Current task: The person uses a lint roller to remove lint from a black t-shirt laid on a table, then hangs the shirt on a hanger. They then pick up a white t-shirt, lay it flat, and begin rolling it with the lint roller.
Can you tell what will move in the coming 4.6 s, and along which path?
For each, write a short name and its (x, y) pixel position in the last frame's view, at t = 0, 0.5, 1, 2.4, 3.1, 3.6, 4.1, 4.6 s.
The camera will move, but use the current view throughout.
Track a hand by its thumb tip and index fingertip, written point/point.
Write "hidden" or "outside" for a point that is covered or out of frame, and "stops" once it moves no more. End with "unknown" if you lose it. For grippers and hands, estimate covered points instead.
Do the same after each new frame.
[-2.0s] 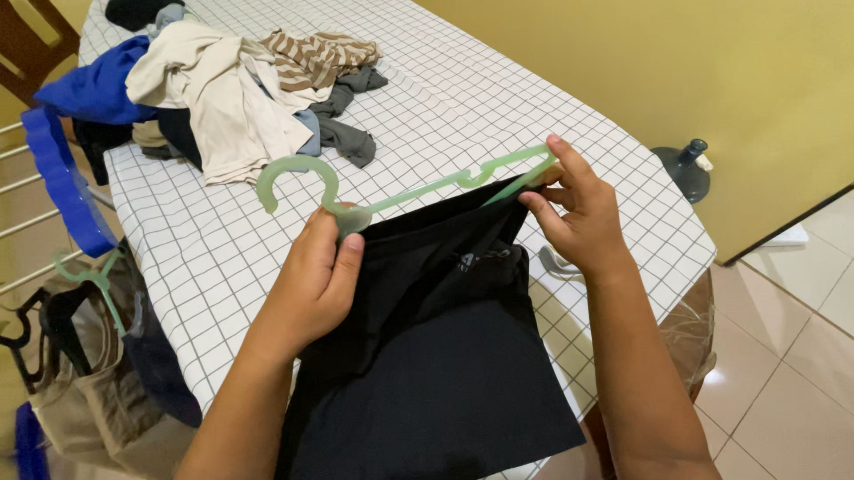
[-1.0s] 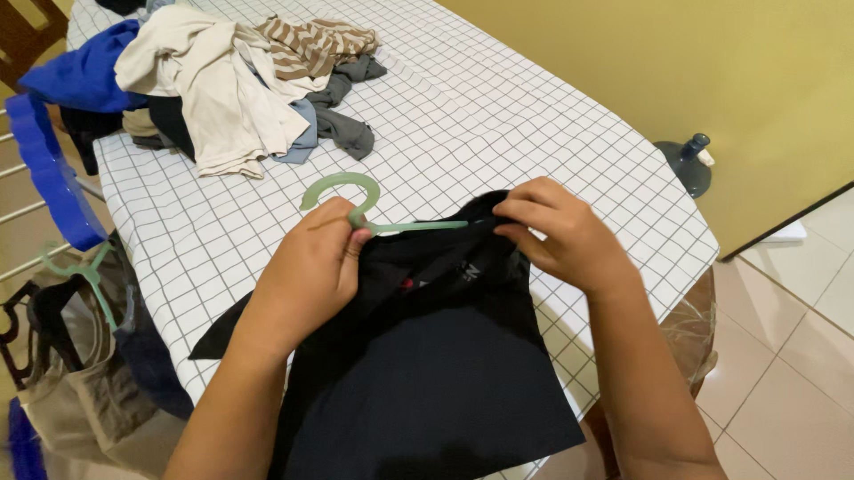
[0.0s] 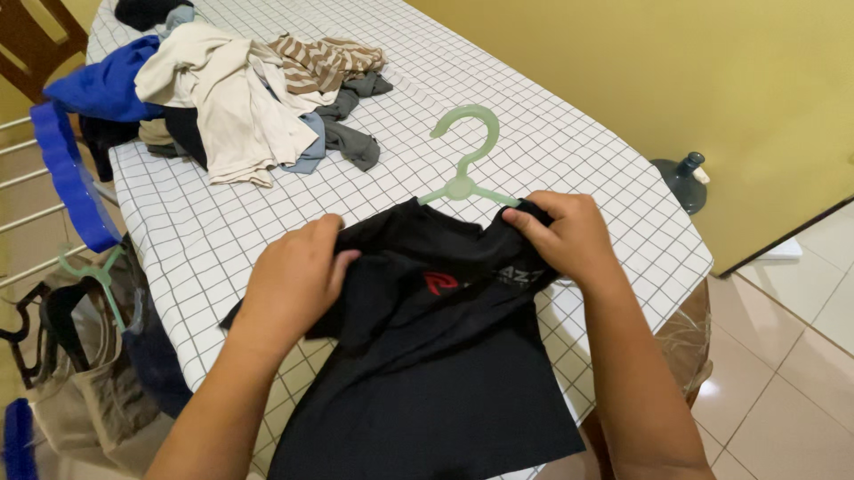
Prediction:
black t-shirt with red logo: (427, 344) (444, 330) (436, 327) (406, 325) (417, 314) (370, 297) (162, 273) outside
pale green plastic hanger: (460, 187) (483, 166) (421, 168) (340, 147) (400, 116) (366, 52) outside outside
left hand: (356, 252)/(336, 224) (318, 241)/(321, 229) (303, 229)/(305, 226) (189, 218)/(209, 201) (250, 215)/(236, 195) (103, 152)/(114, 140) outside outside
right hand: (508, 215)/(519, 218) (530, 203)/(545, 204) (523, 221)/(526, 205) (604, 204)/(598, 205) (516, 178)/(526, 157) (489, 154)/(499, 148) (287, 52)/(292, 23) (69, 106)/(86, 61)

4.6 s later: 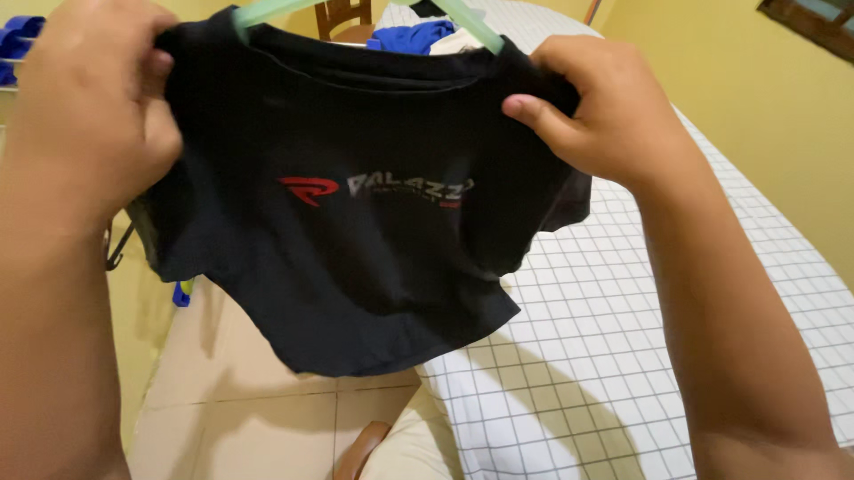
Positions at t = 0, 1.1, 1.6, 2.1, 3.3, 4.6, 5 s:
black t-shirt with red logo: (374, 213) (242, 309) (271, 345) (242, 301) (214, 281) (258, 237) (249, 233)
pale green plastic hanger: (447, 7) (204, 166) (233, 241) (220, 217) (186, 194) (258, 152) (254, 159)
left hand: (133, 78)/(154, 54) (135, 206)/(95, 183) (252, 305)/(251, 296) (215, 278)/(215, 267) (181, 258)/(181, 242) (260, 202)/(255, 191) (251, 214)/(244, 197)
right hand: (510, 107)/(539, 86) (314, 279)/(309, 264) (255, 376)/(254, 329) (343, 330)/(337, 298) (323, 298)/(311, 248) (345, 291)/(338, 264) (338, 294)/(330, 266)

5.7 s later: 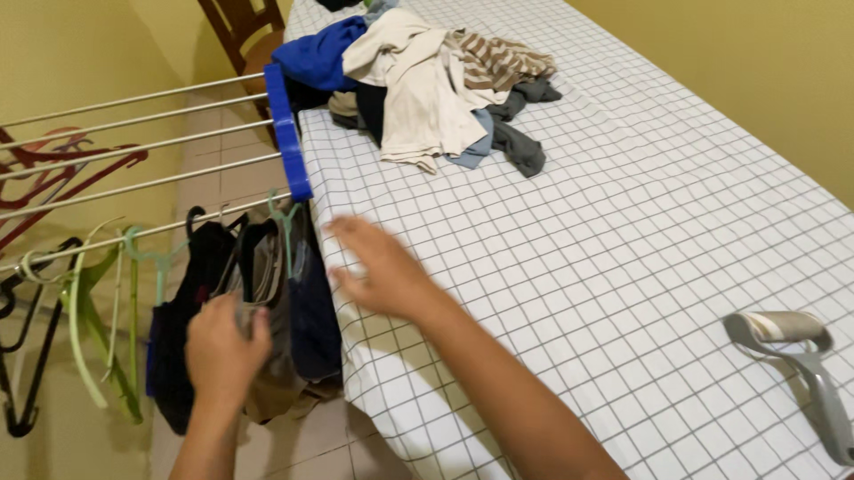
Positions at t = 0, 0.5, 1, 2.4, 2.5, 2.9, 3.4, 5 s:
white t-shirt with car print: (416, 87) (416, 87) (419, 109) (505, 165) (501, 166) (502, 180) (504, 191) (609, 293)
left hand: (262, 310)/(236, 289) (443, 234)/(434, 182) (437, 182)/(427, 152) (504, 241)/(488, 220) (486, 218)/(459, 205) (531, 191)/(522, 182) (454, 202)/(417, 185) outside
right hand: (335, 274)/(326, 229) (566, 255)/(577, 196) (564, 270)/(571, 224) (538, 300)/(544, 251) (536, 301)/(544, 250) (537, 269)/(571, 216) (563, 206)/(553, 194) (762, 332)/(713, 314)

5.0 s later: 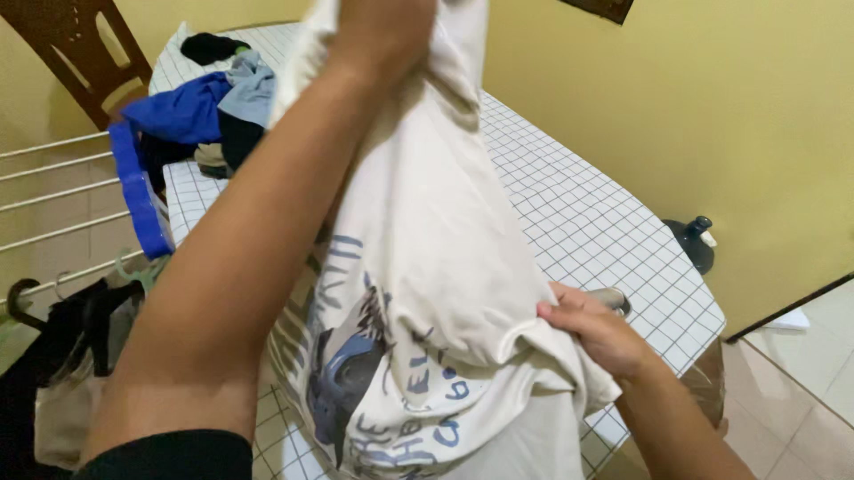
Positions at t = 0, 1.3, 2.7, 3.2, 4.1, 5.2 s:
white t-shirt with car print: (420, 293) (389, 374) (445, 334) (440, 332) (430, 355) (437, 332)
left hand: outside (240, 311)/(235, 305) (156, 154)/(169, 138) (345, 194)/(334, 168) (395, 252)/(382, 230) (350, 403)/(344, 369)
right hand: (542, 307)/(517, 299) (434, 249)/(434, 246) (817, 213)/(811, 202) (548, 219)/(539, 200) (482, 253)/(486, 245) (498, 400)/(515, 342)

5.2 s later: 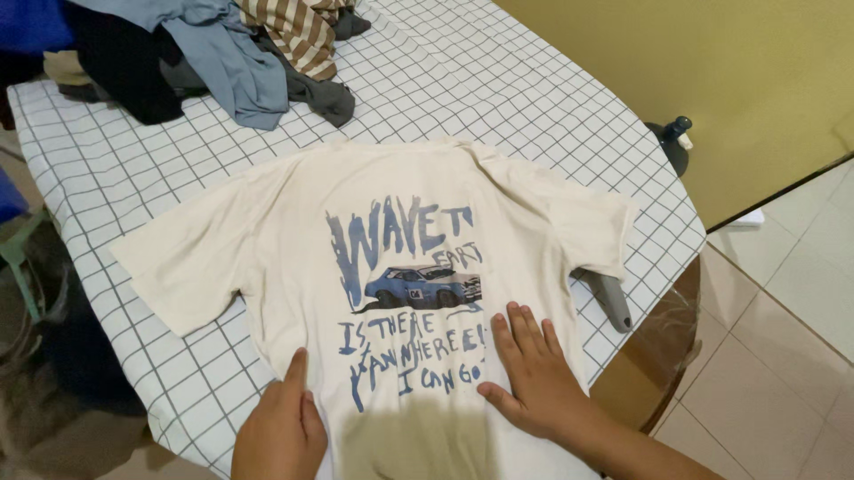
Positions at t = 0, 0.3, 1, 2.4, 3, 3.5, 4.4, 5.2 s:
gray lint roller: (608, 296) (608, 296) (608, 296) (608, 296) (608, 296) (633, 259) (557, 141) (536, 110)
left hand: (306, 397)/(297, 355) (234, 377)/(234, 348) (197, 438)/(190, 392) (262, 159)/(259, 155) (316, 187)/(294, 162) (317, 187)/(294, 158) (221, 220)/(182, 202) (369, 172)/(362, 166)
right hand: (481, 384)/(501, 315) (494, 384)/(503, 319) outside/(500, 441) (550, 166)/(559, 160) (571, 204)/(613, 186) (630, 280)/(647, 258) (557, 176)/(566, 166) (544, 160)/(543, 151)

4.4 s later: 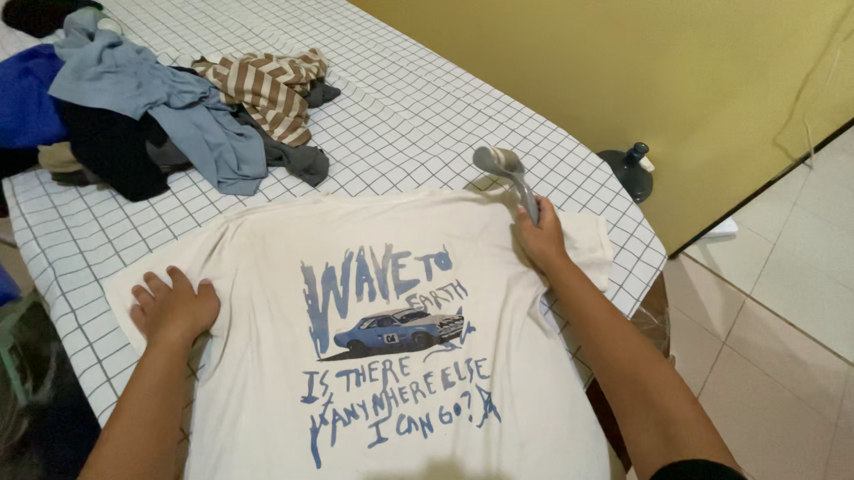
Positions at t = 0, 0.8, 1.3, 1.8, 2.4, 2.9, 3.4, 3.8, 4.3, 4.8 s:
white t-shirt with car print: (390, 333) (393, 327) (407, 326) (397, 331) (383, 323) stops
gray lint roller: (510, 177) (486, 155) (484, 174) (490, 182) (444, 203) (398, 229) (396, 230) (395, 210) (405, 256) (405, 228)
left hand: (206, 282)/(168, 268) (344, 222)/(338, 217) (439, 186)/(431, 185) (427, 190)/(423, 177) (338, 251)/(318, 221) (337, 241)/(317, 212) stops
right hand: (521, 208)/(529, 198) (505, 195)/(503, 187) (496, 209)/(499, 201) (499, 216)/(508, 208) (466, 230)/(471, 205) (418, 247)/(416, 222) (419, 241)/(420, 228) (413, 248)/(407, 225) (430, 264)/(431, 257) (428, 242)/(426, 225)

